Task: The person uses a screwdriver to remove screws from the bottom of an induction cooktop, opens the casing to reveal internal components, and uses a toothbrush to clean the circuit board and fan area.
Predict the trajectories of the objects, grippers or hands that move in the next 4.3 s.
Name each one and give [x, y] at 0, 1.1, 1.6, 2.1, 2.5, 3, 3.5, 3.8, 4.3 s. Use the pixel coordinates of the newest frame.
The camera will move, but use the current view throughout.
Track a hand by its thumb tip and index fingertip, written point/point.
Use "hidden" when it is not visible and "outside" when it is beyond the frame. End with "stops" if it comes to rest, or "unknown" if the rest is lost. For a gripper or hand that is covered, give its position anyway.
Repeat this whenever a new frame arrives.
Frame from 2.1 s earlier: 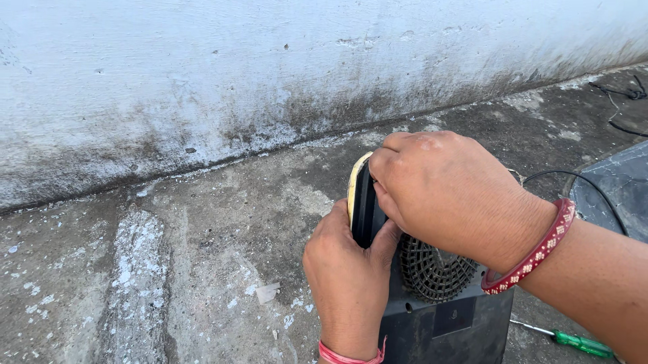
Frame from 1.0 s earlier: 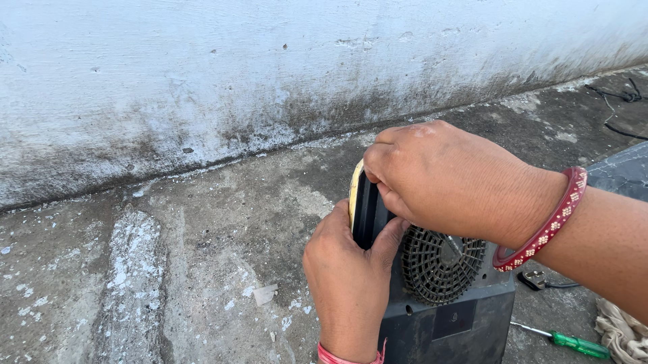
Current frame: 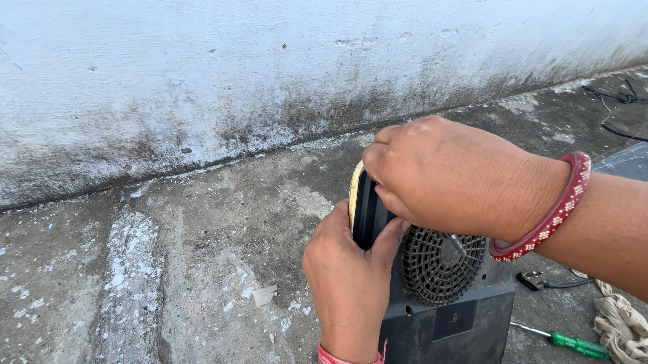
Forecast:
black cooktop base: [442, 283] [439, 280] [439, 282] [429, 281] [397, 269] [391, 261] [386, 255] [396, 257] [397, 256]
yellow cooktop cover with black glass: [354, 190] [351, 192] [350, 188] [342, 188] [384, 172] [379, 181] [368, 176] [379, 178] [378, 181]
black-handled screwdriver: hidden hidden hidden [401, 195] [525, 292] [501, 295] [602, 205] [595, 171] [568, 183]
left hand: [408, 224]/[370, 221] [406, 223]/[368, 219] [400, 219]/[365, 219] [389, 221]/[357, 222] [342, 226]/[311, 227] [328, 232]/[306, 223] [315, 225]/[301, 215] [335, 224]/[298, 208] [342, 233]/[319, 215]
right hand: [389, 200]/[391, 172] [405, 200]/[398, 185] [378, 203]/[383, 182] [403, 204]/[408, 189] [499, 268]/[497, 259] [485, 267]/[481, 258] [613, 161]/[621, 169] [602, 137]/[630, 151] [559, 162]/[589, 168]

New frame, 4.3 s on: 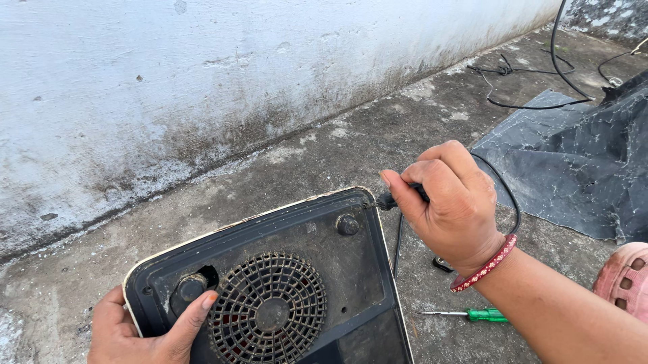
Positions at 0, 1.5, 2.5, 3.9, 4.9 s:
black cooktop base: [278, 298] [285, 312] [283, 316] [284, 311] [284, 310]
yellow cooktop cover with black glass: [243, 219] [245, 211] [249, 207] stops
left hand: [203, 295]/[177, 278] [214, 281]/[161, 273] [216, 274]/[159, 265] [218, 276]/[165, 265] [217, 278]/[169, 266]
right hand: [387, 175]/[410, 179] [382, 199]/[399, 176] [394, 210]/[409, 198] [405, 196]/[413, 196] [404, 199]/[410, 198]

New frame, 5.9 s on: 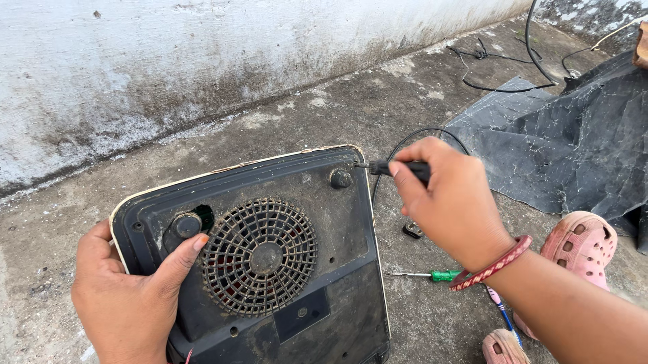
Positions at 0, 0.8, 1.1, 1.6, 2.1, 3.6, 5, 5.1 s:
black-handled screwdriver: [395, 168] [381, 164] [390, 161] [387, 159] [398, 152] [385, 149] [391, 147] [392, 150]
right hand: [397, 171]/[402, 165] [405, 177]/[388, 170] [387, 163]/[391, 140] [381, 161]/[405, 157] [390, 161]/[397, 126] [400, 156]/[398, 138] [388, 145]/[406, 141] [389, 156]/[393, 144]

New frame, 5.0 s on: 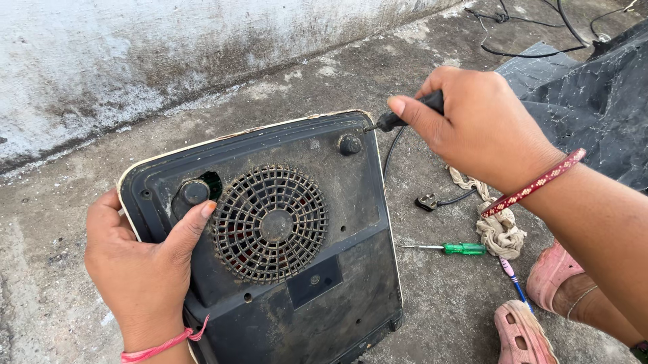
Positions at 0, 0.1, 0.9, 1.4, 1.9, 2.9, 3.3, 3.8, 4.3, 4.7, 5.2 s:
black cooktop base: [278, 243] [278, 243] [277, 239] [272, 241] [272, 239] [269, 241] [269, 234] [257, 234] [239, 268] [232, 297] [260, 319]
yellow cooktop cover with black glass: [241, 132] [241, 132] [241, 132] [238, 143] [238, 139] [232, 145] [233, 143] [243, 139] [231, 234] [225, 255] [252, 296]
black-handled screwdriver: [405, 114] [407, 117] [409, 112] [406, 131] [410, 112] [394, 190] [377, 161] [366, 147] [347, 122] [336, 142] [347, 222]
left hand: [204, 203]/[143, 187] [203, 202]/[142, 187] [201, 202]/[140, 185] [195, 212]/[138, 197] [191, 212]/[140, 198] [185, 220]/[130, 210] [186, 216]/[132, 202] [116, 206]/[115, 206] [75, 319]/[41, 286] outside/[5, 271] [92, 298]/[93, 282]
right hand: [402, 112]/[422, 108] [404, 123]/[408, 111] [403, 125]/[406, 94] [430, 141]/[413, 138] [414, 141]/[400, 127] [390, 198]/[391, 193] [378, 173]/[368, 167] [391, 133]/[367, 144] [399, 122]/[366, 143] [380, 160]/[351, 151] [345, 244]/[342, 226]

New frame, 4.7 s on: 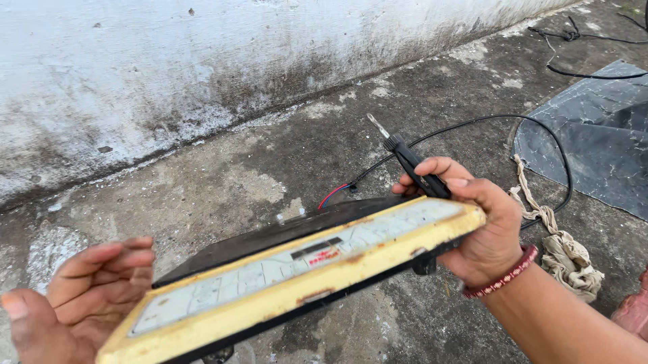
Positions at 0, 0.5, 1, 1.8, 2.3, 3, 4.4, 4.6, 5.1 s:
black cooktop base: [314, 305] [322, 325] [333, 279] [323, 281] [322, 272] stops
yellow cooktop cover with black glass: [299, 263] [311, 301] [331, 268] [323, 272] [331, 264] [374, 237] [477, 233] [462, 236] [451, 235]
black-handled screwdriver: [410, 162] [405, 239] [415, 213] [405, 231] [411, 229] [419, 226] [558, 197] [540, 202] [526, 199]
left hand: [20, 297]/[116, 261] [174, 291]/[169, 275] [257, 288]/[212, 245] [251, 263]/[234, 256] [236, 247]/[229, 237] [358, 233]/[310, 172] [366, 236]/[351, 213] [345, 233]/[333, 214] [340, 227]/[333, 212]
right hand: [456, 182]/[424, 171] [405, 261]/[398, 242] [413, 247]/[406, 217] [400, 269]/[396, 233] [409, 256]/[404, 227] [427, 251]/[415, 232] [551, 217]/[544, 200] [535, 219]/[529, 204] [523, 213]/[519, 200]

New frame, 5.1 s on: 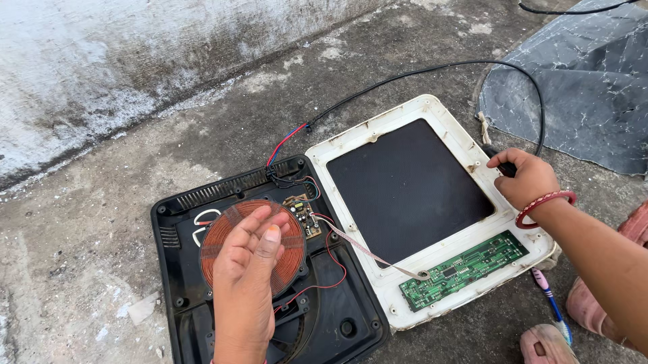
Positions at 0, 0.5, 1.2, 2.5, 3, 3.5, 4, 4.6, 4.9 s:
black cooktop base: [268, 268] [268, 268] [268, 268] [268, 268] [259, 303] [262, 288] [260, 311] [253, 337] [250, 344]
yellow cooktop cover with black glass: [425, 210] [433, 237] stops
black-handled screwdriver: [501, 164] [448, 148] hidden outside [353, 275] [343, 271] [343, 279] [335, 336] [344, 304]
left hand: [269, 229]/[267, 209] [219, 319]/[219, 272] unknown
right hand: [498, 180]/[494, 166] [473, 179]/[459, 167] unknown

